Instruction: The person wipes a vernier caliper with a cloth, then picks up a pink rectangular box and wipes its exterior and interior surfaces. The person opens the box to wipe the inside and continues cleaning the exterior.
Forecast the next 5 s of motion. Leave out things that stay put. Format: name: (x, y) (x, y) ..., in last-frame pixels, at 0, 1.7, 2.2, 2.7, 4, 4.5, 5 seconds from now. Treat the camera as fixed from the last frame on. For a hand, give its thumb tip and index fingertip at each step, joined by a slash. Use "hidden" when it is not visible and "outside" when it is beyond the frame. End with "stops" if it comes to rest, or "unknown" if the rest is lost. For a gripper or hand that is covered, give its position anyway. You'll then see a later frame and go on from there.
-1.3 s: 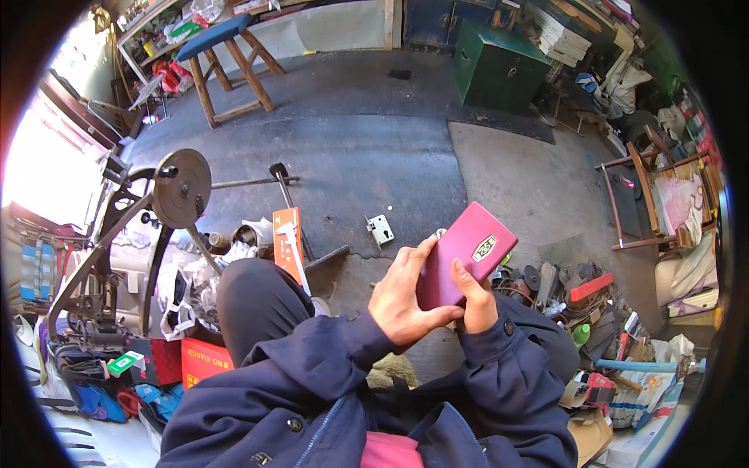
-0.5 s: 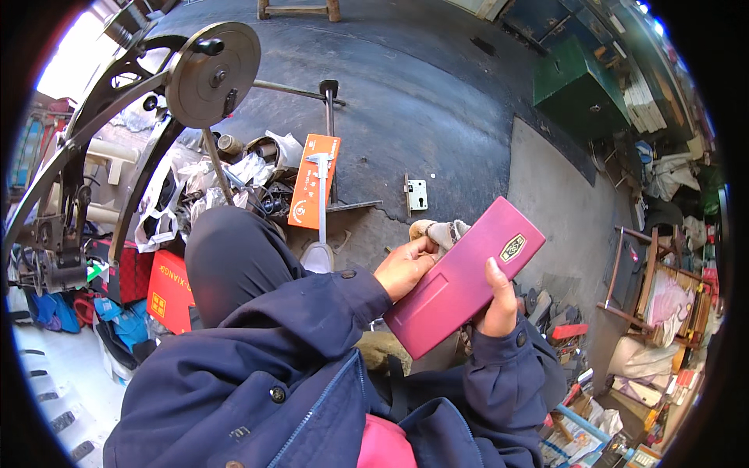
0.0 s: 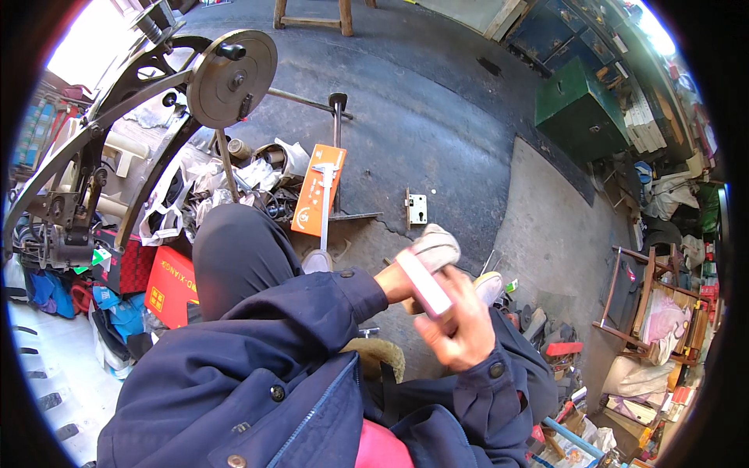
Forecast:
pink hinged case with orange lining: (424, 282) (487, 274) (477, 284) (432, 298) (510, 268) (492, 268) (494, 248)
beige wiping cloth: (435, 247) (401, 295) (410, 274) (404, 242) (405, 265) (422, 259) (435, 260)
left hand: (451, 279)/(454, 259) (435, 291)/(436, 284) (445, 265)/(444, 247) (429, 237)/(429, 219) (438, 265)/(444, 254) (449, 271)/(448, 260) (469, 273)/(470, 236)
right hand: (421, 323)/(434, 278) (529, 258)/(512, 245) (514, 258)/(497, 251) (467, 262)/(452, 259) (499, 269)/(500, 251) (499, 267)/(486, 259) (518, 270)/(488, 240)

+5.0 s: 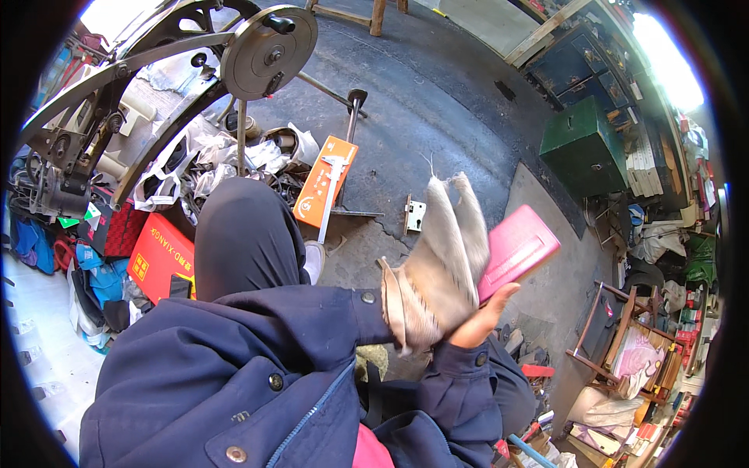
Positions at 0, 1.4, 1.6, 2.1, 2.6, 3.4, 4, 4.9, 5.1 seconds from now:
pink hinged case with orange lining: (494, 263) (424, 305) (508, 225) (510, 251) (510, 249) (510, 241) (517, 255) (435, 292) (427, 292)
beige wiping cloth: (437, 267) (445, 225) (449, 266) (446, 302) (448, 290) (457, 293) (448, 312) (416, 213) (408, 211)
left hand: (467, 283)/(474, 248) (448, 268)/(464, 248) (447, 253)/(484, 232) (457, 281)/(490, 275) (446, 264)/(480, 256) (481, 305)/(498, 276) (466, 332)/(471, 316) (443, 213)/(446, 209) (435, 200)/(437, 197)
right hand: (515, 286)/(488, 255) (479, 278)/(445, 255) (497, 273)/(461, 251) (525, 282)/(495, 257) (517, 272)/(478, 252) (511, 284)/(492, 263) (532, 282)/(507, 260) (480, 287)/(425, 264) (481, 286)/(415, 264)

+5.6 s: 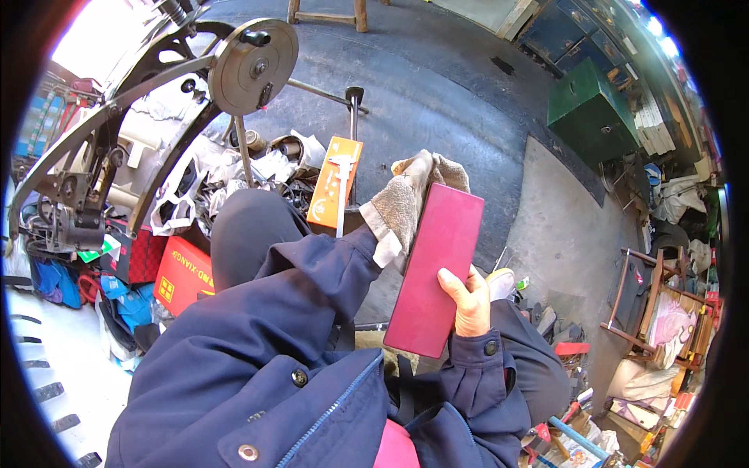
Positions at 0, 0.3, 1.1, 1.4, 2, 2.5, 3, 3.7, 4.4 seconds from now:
pink hinged case with orange lining: (435, 269) (434, 276) (445, 326) (518, 217) (524, 223) (437, 289) (524, 249) (445, 281) (458, 252)
beige wiping cloth: (404, 202) (414, 210) (458, 238) (463, 267) (465, 270) (429, 204) (467, 305) (424, 210) (412, 256)
left hand: (435, 154)/(451, 168) (454, 191)/(460, 194) (471, 253)/(487, 237) (479, 294)/(493, 272) (480, 307)/(485, 289) (457, 233)/(459, 220) (473, 328)/(486, 310) (442, 230)/(444, 197) (443, 211)/(461, 223)
right hand: (444, 272)/(442, 254) (471, 268)/(440, 253) (494, 270)/(465, 245) (517, 250)/(484, 228) (529, 248)/(491, 235) (472, 256)/(441, 238) (539, 258)/(511, 243) (488, 260)/(431, 258) (491, 261)/(503, 241)

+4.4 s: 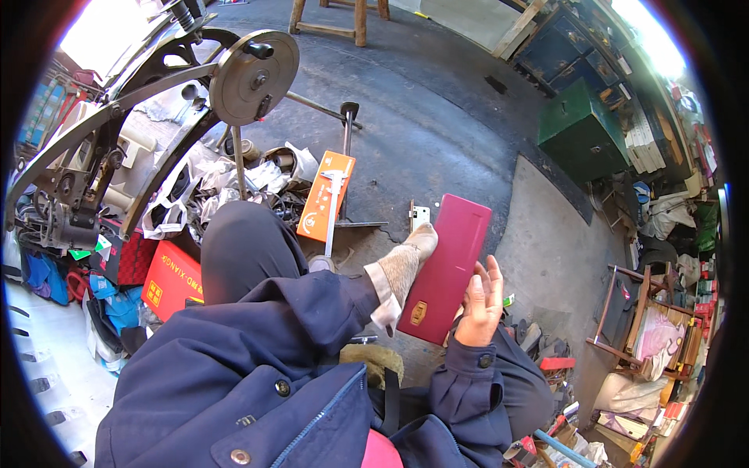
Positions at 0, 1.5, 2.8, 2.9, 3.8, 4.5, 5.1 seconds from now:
pink hinged case with orange lining: (445, 269) (458, 267) (463, 261) (458, 261) (464, 254) (481, 261) (489, 283)
beige wiping cloth: (399, 271) (415, 259) (387, 256) (386, 253) (378, 251) (384, 235) (393, 242)
left hand: (431, 229)/(449, 241) (455, 268)/(459, 259) (433, 219)/(446, 232) (432, 216)/(445, 230) (431, 254)/(439, 250) (425, 246)/(428, 236) (415, 247)/(406, 244)
right hand: (477, 278)/(489, 259) (455, 277)/(469, 258) (504, 288)/(489, 259) (504, 285)/(486, 258) (504, 296)/(495, 267) (505, 284)/(497, 264) (510, 283)/(485, 254)

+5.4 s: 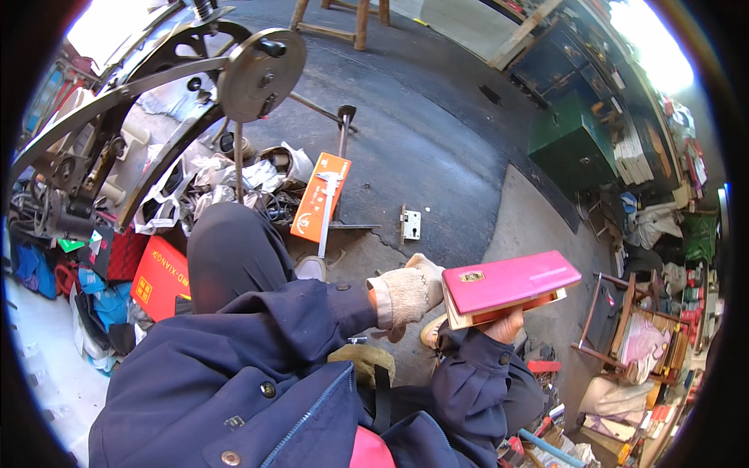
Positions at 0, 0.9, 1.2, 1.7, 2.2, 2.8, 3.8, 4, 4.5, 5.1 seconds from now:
pink hinged case with orange lining: (510, 288) (507, 286) (507, 286) (508, 284) (506, 282) (484, 257) (477, 247) (492, 244) (470, 237) (471, 277)
beige wiping cloth: (406, 294) (406, 284) (404, 281) (402, 278) (400, 271) (392, 269) (376, 264) (381, 271) (369, 256) (377, 262)
left hand: (387, 328)/(409, 309) (414, 320)/(438, 290) (417, 316)/(437, 285) (421, 277)/(436, 258) (434, 283)/(440, 267) (418, 263)/(420, 250) (413, 249)/(416, 255) (417, 302)/(417, 288) (377, 285)/(384, 271) (392, 282)/(399, 266)
right hand: (522, 292)/(513, 271) (513, 290)/(506, 258) (515, 287)/(506, 257) (512, 283)/(508, 260) (506, 285)/(511, 274) (512, 283)/(502, 271) (501, 275)/(497, 260) (504, 276)/(504, 260) (533, 283)/(520, 263) (519, 305)/(514, 290)

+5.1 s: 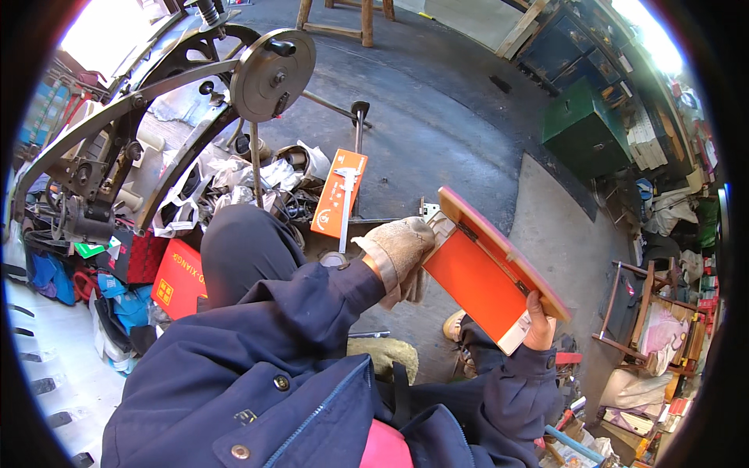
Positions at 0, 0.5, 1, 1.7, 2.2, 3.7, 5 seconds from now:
pink hinged case with orange lining: (491, 267) (499, 263) (492, 259) (480, 250) (427, 279) (412, 311) (406, 295)
beige wiping cloth: (398, 255) (400, 254) (392, 254) (390, 246) (377, 223) (393, 248) (400, 247)
left hand: (413, 274)/(419, 258) (413, 269)/(430, 242) (404, 266)/(412, 243) (410, 258)/(417, 236) (396, 211)/(397, 203) (405, 252)/(425, 242) (426, 241)/(426, 241)
right hand: (539, 294)/(535, 279) (555, 287)/(533, 292) (544, 286)/(527, 291) (527, 288)/(515, 286) (496, 307)/(485, 262) (477, 297)/(463, 261) (449, 283)/(441, 268)

